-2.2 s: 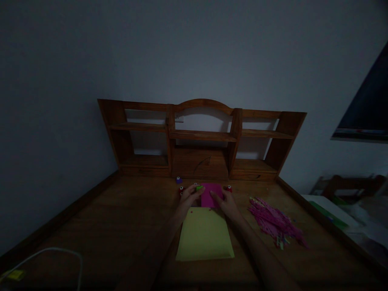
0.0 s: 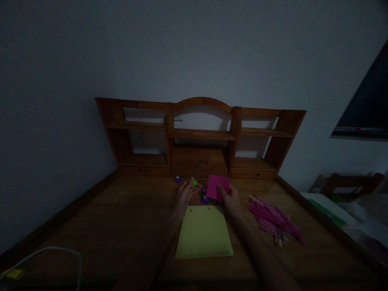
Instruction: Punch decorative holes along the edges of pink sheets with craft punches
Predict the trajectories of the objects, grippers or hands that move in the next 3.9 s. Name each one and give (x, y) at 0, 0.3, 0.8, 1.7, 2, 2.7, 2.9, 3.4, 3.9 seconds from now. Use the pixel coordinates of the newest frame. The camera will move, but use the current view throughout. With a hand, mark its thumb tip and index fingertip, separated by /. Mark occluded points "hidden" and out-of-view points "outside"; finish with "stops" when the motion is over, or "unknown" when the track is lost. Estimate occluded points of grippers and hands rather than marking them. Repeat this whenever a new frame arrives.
pink square paper sheet: (218, 188) (216, 189) (215, 190) (214, 192) stops
green craft punch: (195, 184) (199, 185) (201, 186) (204, 189) stops
left hand: (193, 179)/(196, 182) (200, 185)/(200, 183) (200, 186)/(200, 184) (205, 190)/(206, 185) (207, 192)/(207, 186) (208, 194)/(208, 188) stops
right hand: (219, 185)/(217, 187) (218, 186)/(216, 185) (217, 187)/(215, 186) (215, 188)/(214, 187) (215, 188)/(213, 187) stops

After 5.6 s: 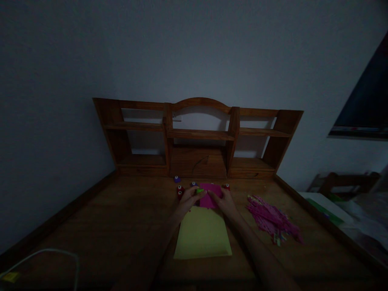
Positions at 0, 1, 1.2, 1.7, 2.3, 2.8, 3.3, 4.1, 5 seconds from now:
green craft punch: (200, 192) (202, 191) (201, 191) (201, 192) (200, 192) (193, 186) (192, 186) (190, 186) hidden
left hand: (206, 192)/(205, 191) (208, 195)/(206, 191) (207, 194)/(206, 191) (206, 194)/(205, 191) (206, 194)/(204, 193) (199, 184)/(200, 186) (189, 179)/(198, 192) (187, 178)/(193, 190) unknown
right hand: (210, 191)/(209, 191) (212, 189)/(210, 189) (212, 189)/(210, 189) (211, 190)/(210, 191) (210, 191)/(209, 191) (215, 187)/(214, 189) (214, 188)/(213, 190) (217, 186)/(216, 188) unknown

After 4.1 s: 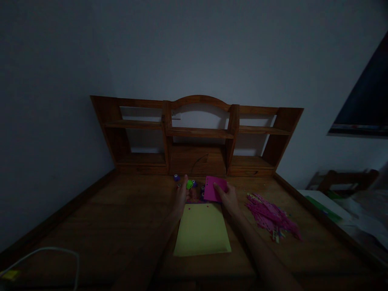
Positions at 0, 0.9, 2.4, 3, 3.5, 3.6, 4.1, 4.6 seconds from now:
green craft punch: (190, 184) hidden (201, 188) stops

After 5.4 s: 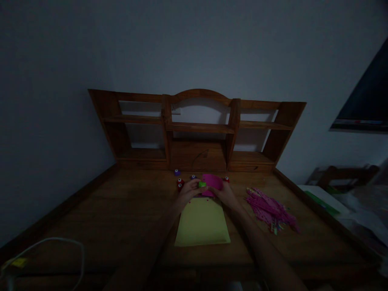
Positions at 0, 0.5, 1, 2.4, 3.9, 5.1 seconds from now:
pink square paper sheet: (212, 185) (211, 185) (210, 186) (208, 184) (214, 182) (220, 177)
left hand: (208, 189)/(205, 183) (208, 191)/(207, 183) (207, 190)/(205, 184) (204, 185)/(202, 183) (203, 181)/(202, 180) unknown
right hand: (209, 187)/(210, 184) (209, 187)/(209, 185) (208, 189)/(208, 186) (209, 185)/(206, 186) (213, 181)/(213, 184) (220, 176)/(219, 179)

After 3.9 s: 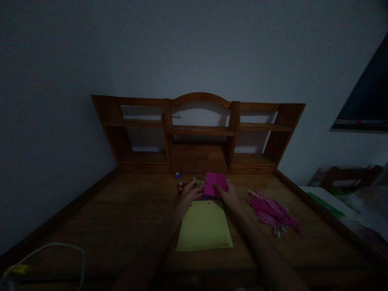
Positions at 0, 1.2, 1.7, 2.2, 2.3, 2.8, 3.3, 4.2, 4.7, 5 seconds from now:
pink square paper sheet: (215, 184) (221, 180) (231, 177) (221, 180) (213, 188) (185, 170) (187, 173) (194, 175) (197, 177) (198, 179)
green craft punch: (199, 184) hidden (198, 190) (195, 192) (195, 192) (195, 192) (195, 192) hidden hidden hidden
purple craft punch: hidden (206, 194) (206, 194) (206, 194) (206, 194) (205, 194) (205, 191) (209, 185) stops
right hand: (215, 184)/(215, 187) (221, 178)/(220, 182) (230, 175)/(229, 176) (221, 181)/(220, 180) (214, 188)/(213, 186) (206, 192)/(207, 188) (205, 192)/(206, 187) (206, 189)/(208, 182) stops

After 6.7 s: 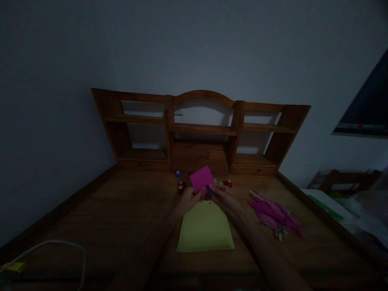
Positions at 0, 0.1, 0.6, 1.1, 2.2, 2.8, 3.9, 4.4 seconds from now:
pink square paper sheet: (202, 179) (202, 180) (202, 179) (202, 178) (202, 180) (199, 177) stops
left hand: (207, 189)/(204, 197) (206, 189)/(205, 196) (206, 188)/(204, 196) (207, 188)/(206, 196) (207, 189)/(207, 194) (203, 185)/(202, 193) (200, 182)/(198, 185) (202, 184)/(200, 183)

